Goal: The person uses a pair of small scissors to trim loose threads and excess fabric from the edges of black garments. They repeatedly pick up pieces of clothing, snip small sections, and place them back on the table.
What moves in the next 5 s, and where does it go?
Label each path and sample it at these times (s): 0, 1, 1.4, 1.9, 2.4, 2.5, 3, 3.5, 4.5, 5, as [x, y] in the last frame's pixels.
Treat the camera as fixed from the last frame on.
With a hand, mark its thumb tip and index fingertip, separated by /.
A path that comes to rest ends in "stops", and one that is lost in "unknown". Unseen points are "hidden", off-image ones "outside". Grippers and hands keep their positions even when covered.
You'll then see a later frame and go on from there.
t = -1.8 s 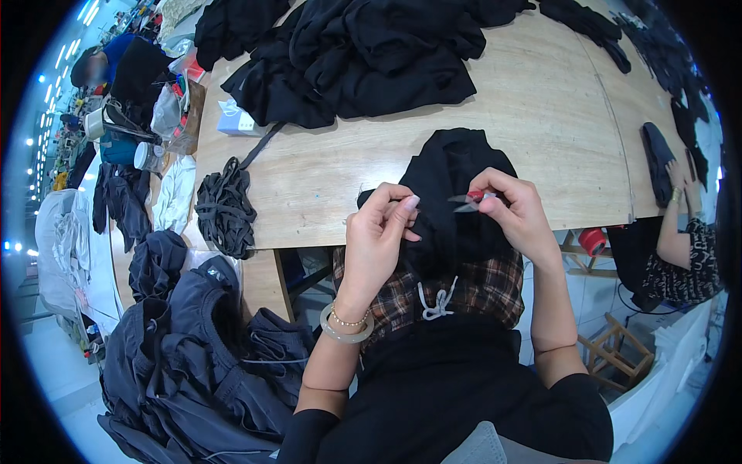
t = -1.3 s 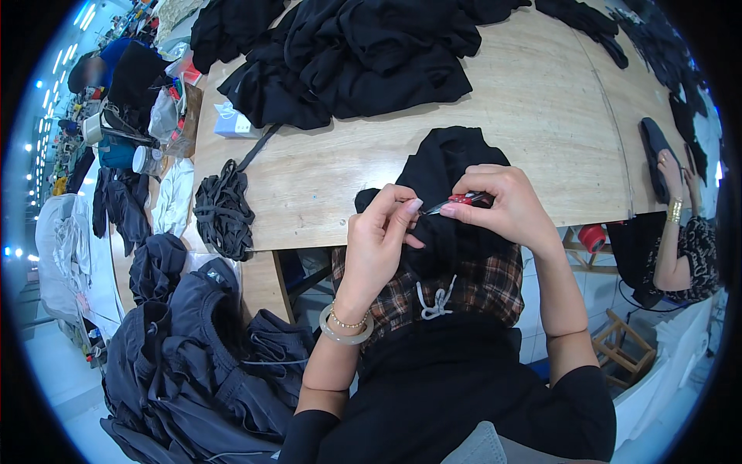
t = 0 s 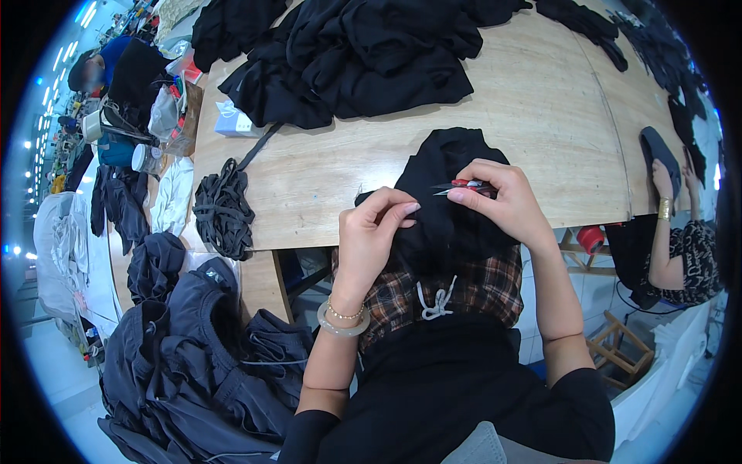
red-handled thread snips: [460, 186] [440, 191] [440, 198] [454, 202] [451, 190] [454, 188] [450, 190] [448, 191] [459, 152] [535, 198]
left hand: [409, 204]/[409, 195] [406, 195]/[404, 200] [407, 196]/[406, 201] [362, 182]/[366, 178] [417, 216]/[409, 190] [417, 212]/[414, 196] [416, 215]/[417, 202] [416, 217]/[418, 203] [361, 176]/[353, 163] [413, 274]/[402, 260]
right hand: [450, 198]/[461, 188] [433, 205]/[447, 188] [432, 211]/[446, 195] [430, 216]/[434, 208] [430, 204]/[430, 198] [439, 198]/[438, 192] [440, 208]/[453, 189] [438, 210]/[450, 193] [463, 160]/[466, 163] [520, 192]/[522, 204]

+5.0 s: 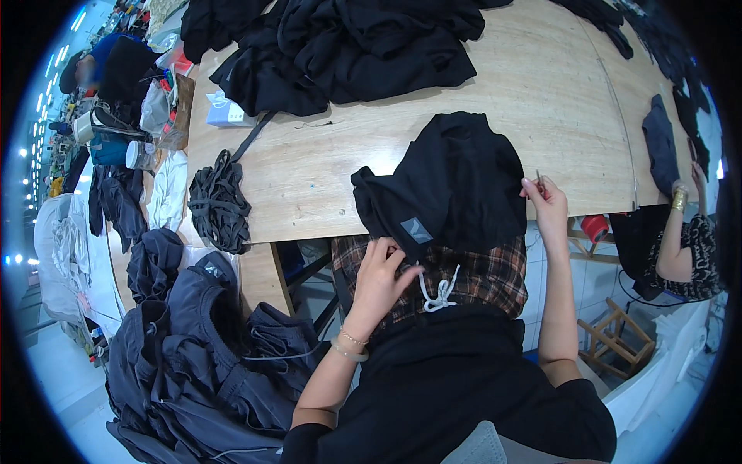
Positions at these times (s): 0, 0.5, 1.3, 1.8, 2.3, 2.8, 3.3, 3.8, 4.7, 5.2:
red-handled thread snips: [541, 187] [504, 169] [651, 72] hidden [551, 166] [515, 151] [505, 138] [472, 150] [469, 149] [476, 161]
black shorts: [450, 186] [422, 182] [394, 79] outside [418, 150] stops
left hand: [416, 265]/[404, 250] [287, 195]/[323, 184] [133, 160]/[138, 141] unknown
right hand: [525, 179]/[528, 192] [487, 168]/[498, 172] [620, 48]/[614, 56] unknown

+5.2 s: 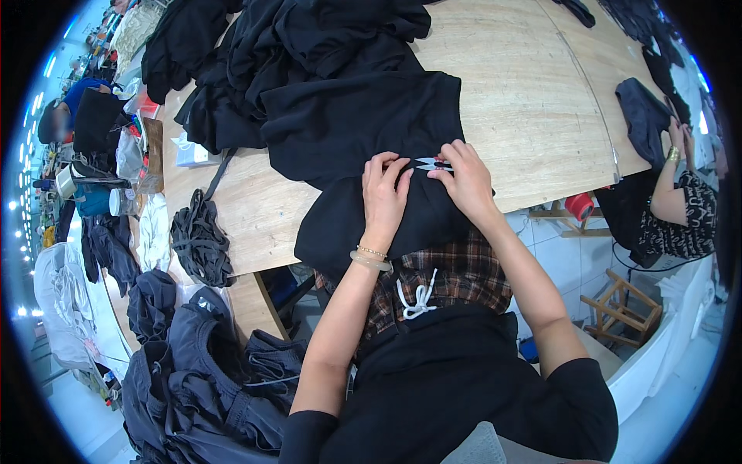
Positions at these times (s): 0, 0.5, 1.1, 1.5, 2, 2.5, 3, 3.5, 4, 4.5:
red-handled thread snips: [437, 164] [436, 166] [435, 159] [438, 155] [430, 160] [428, 159] [517, 176] [476, 160] [493, 178] [475, 131]
left hand: [407, 172]/[404, 162] [404, 174]/[404, 164] [408, 174]/[406, 165] [411, 172]/[409, 166] [403, 166]/[403, 162] [404, 164]/[402, 161] [289, 228]/[287, 225] [266, 202]/[259, 198] [432, 239]/[432, 218] [429, 241]/[432, 223]
right hand: [431, 172]/[443, 159] [428, 174]/[441, 160] [426, 165]/[442, 156] [429, 161]/[445, 154] [426, 168]/[437, 159] [423, 165]/[434, 158] [498, 174]/[505, 177] [457, 165]/[466, 162] [475, 177]/[475, 187] [450, 135]/[452, 140]

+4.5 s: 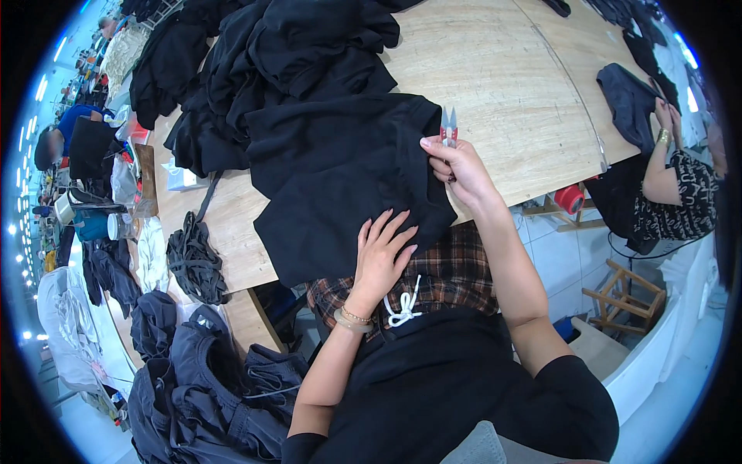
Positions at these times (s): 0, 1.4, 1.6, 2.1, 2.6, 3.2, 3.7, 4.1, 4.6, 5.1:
red-handled thread snips: [449, 135] [427, 172] [413, 197] [408, 228] [433, 193] [465, 204] [505, 123] [444, 133] [436, 135] [390, 154]
black shorts: [350, 186] [350, 190] [349, 190] [349, 190] [349, 190] [354, 188] [340, 220] [361, 206] [354, 204] [356, 199]
left hand: [413, 249]/[414, 230] [383, 247]/[383, 239] [381, 244]/[382, 238] [381, 241]/[381, 236] [323, 239]/[330, 236] [307, 289]/[303, 289] [203, 277]/[198, 273] [247, 243]/[243, 241] [267, 230]/[261, 227] [341, 197]/[335, 182]
right hand: [424, 142]/[426, 146] [415, 179]/[411, 185] [411, 201]/[420, 197] [405, 237]/[417, 227] [431, 205]/[441, 190] [448, 208]/[454, 208] [471, 132]/[469, 139] [423, 139]/[431, 151] [430, 141]/[433, 138] [375, 159]/[371, 166]

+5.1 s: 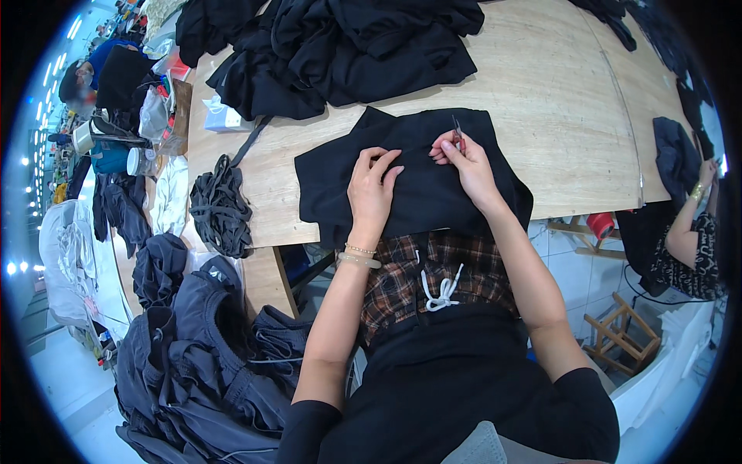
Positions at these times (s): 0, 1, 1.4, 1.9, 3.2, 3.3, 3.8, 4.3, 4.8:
red-handled thread snips: [458, 138] [413, 145] [408, 146] [444, 112] [423, 155] [456, 127] [511, 148] [481, 186] [476, 200]
left hand: [398, 169]/[395, 152] [386, 149]/[384, 153] [388, 149]/[384, 154] [333, 151]/[346, 155] [382, 174]/[388, 166] [392, 181]/[395, 177] [345, 169]/[353, 177] [431, 207]/[389, 152] [389, 198]/[379, 174]
right hand: [442, 139]/[436, 145] [411, 151]/[422, 140] [404, 149]/[415, 137] [433, 116]/[447, 110] [394, 160]/[394, 146] [416, 131]/[419, 128] [456, 169]/[462, 161] [441, 192]/[444, 185] [439, 209]/[446, 206]

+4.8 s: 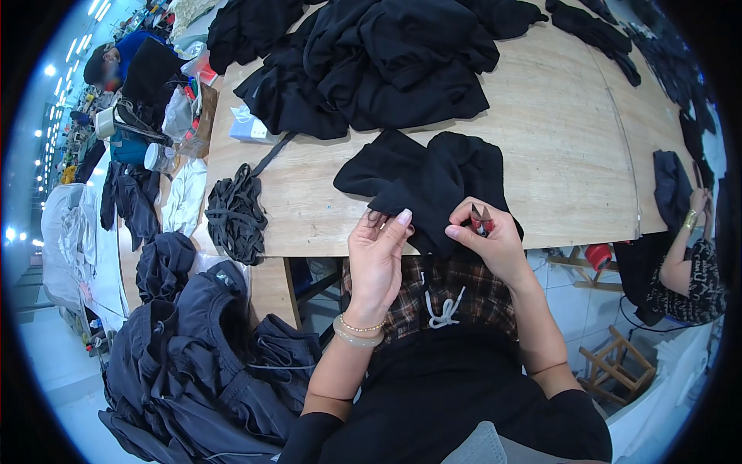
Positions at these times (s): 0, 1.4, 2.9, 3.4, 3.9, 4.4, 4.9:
red-handled thread snips: [482, 225] [505, 217] [457, 216] [457, 190] [445, 205] [416, 215] [437, 221]
left hand: [405, 218]/[397, 195] [428, 228]/[424, 198] [391, 214]/[389, 203] [411, 225]/[405, 210] [371, 211]/[376, 210] [371, 210]/[377, 210] [383, 225]/[359, 200]
right hand: [448, 232]/[455, 230] [465, 237]/[459, 217] [435, 216]/[442, 209] [426, 204]/[430, 210] [435, 217]/[446, 202] [408, 234]/[417, 214] [444, 209]/[434, 223]

